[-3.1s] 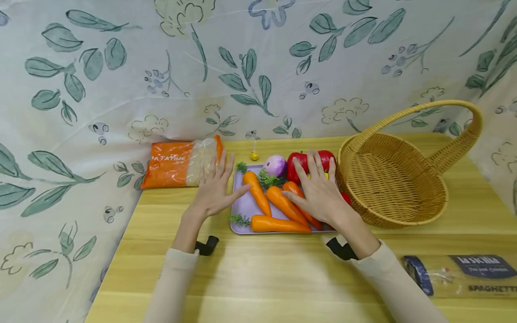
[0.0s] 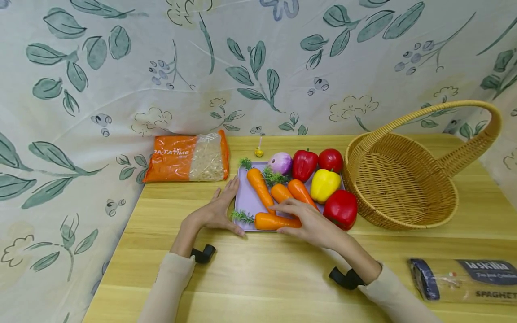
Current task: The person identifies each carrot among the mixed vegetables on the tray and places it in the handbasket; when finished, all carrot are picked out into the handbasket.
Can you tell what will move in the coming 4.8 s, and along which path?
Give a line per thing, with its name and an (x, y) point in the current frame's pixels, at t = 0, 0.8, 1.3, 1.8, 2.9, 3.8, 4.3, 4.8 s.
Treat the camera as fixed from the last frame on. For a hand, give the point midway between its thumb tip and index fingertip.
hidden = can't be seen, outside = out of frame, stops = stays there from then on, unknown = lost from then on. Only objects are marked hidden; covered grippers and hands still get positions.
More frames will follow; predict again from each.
orange toy carrot with green leaves: (276, 223) (276, 223) (281, 217) (313, 210) (429, 199) (398, 169) (381, 173) (373, 178)
right hand: (277, 221) (278, 223) (282, 218) (320, 211) (432, 186) (401, 154) (380, 160) (376, 165)

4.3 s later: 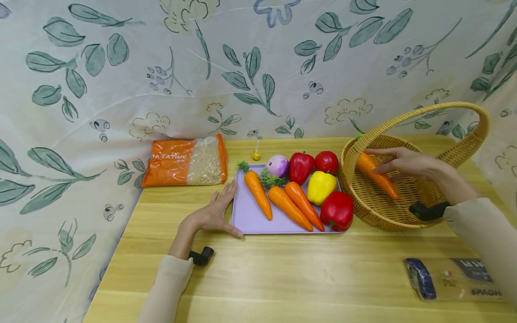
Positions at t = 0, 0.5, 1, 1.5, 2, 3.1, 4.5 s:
orange toy carrot with green leaves: (376, 174) (368, 179) (364, 185) (360, 183) stops
right hand: (375, 161) (371, 166) (369, 168) (366, 168) (365, 170) (379, 174) (260, 181)

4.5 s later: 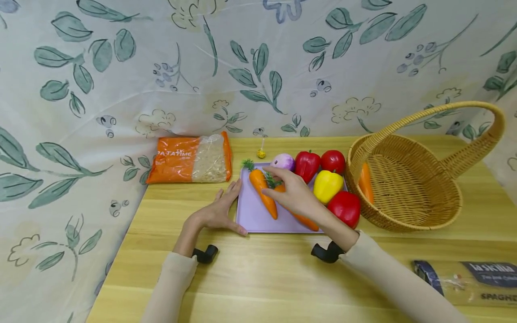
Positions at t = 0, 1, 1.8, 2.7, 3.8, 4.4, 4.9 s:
orange toy carrot with green leaves: (263, 191) (262, 189) (258, 189) (256, 193) (252, 195) (255, 196) (290, 193)
right hand: (266, 180) (259, 186) (258, 188) (254, 188) (250, 189) (255, 189) (290, 188)

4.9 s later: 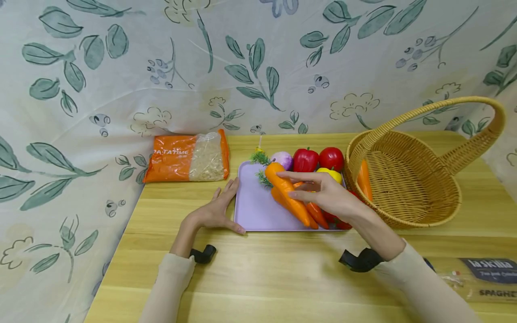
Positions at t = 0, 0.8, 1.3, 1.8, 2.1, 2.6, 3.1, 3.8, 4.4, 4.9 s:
orange toy carrot with green leaves: (288, 191) (395, 216) (439, 206) (419, 175) (406, 169) (395, 173) (386, 182) (380, 185) (381, 189) (381, 189)
right hand: (288, 186) (401, 208) (439, 192) (419, 161) (408, 157) (397, 160) (389, 168) (381, 168) stops

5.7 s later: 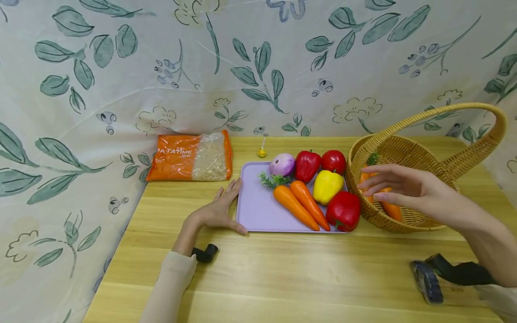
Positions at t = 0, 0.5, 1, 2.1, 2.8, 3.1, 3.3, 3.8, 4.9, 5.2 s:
orange toy carrot with green leaves: (295, 205) (295, 205) (295, 205) (289, 201) (286, 203) (285, 203) (284, 204) (283, 205) (331, 201) (376, 204)
right hand: (375, 185) (311, 194) (296, 199) (292, 201) (289, 204) (288, 205) (286, 206) (285, 203) (336, 193) (384, 196)

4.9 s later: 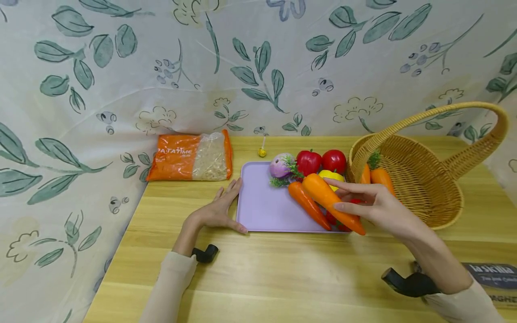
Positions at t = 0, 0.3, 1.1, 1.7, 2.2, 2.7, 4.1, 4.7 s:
orange toy carrot with green leaves: (331, 201) (377, 205) (442, 189) (417, 186) (412, 184) (402, 189) (396, 181) (396, 181)
right hand: (336, 193) (384, 196) (451, 175) (424, 173) (415, 172) (402, 172) (414, 169) (377, 192)

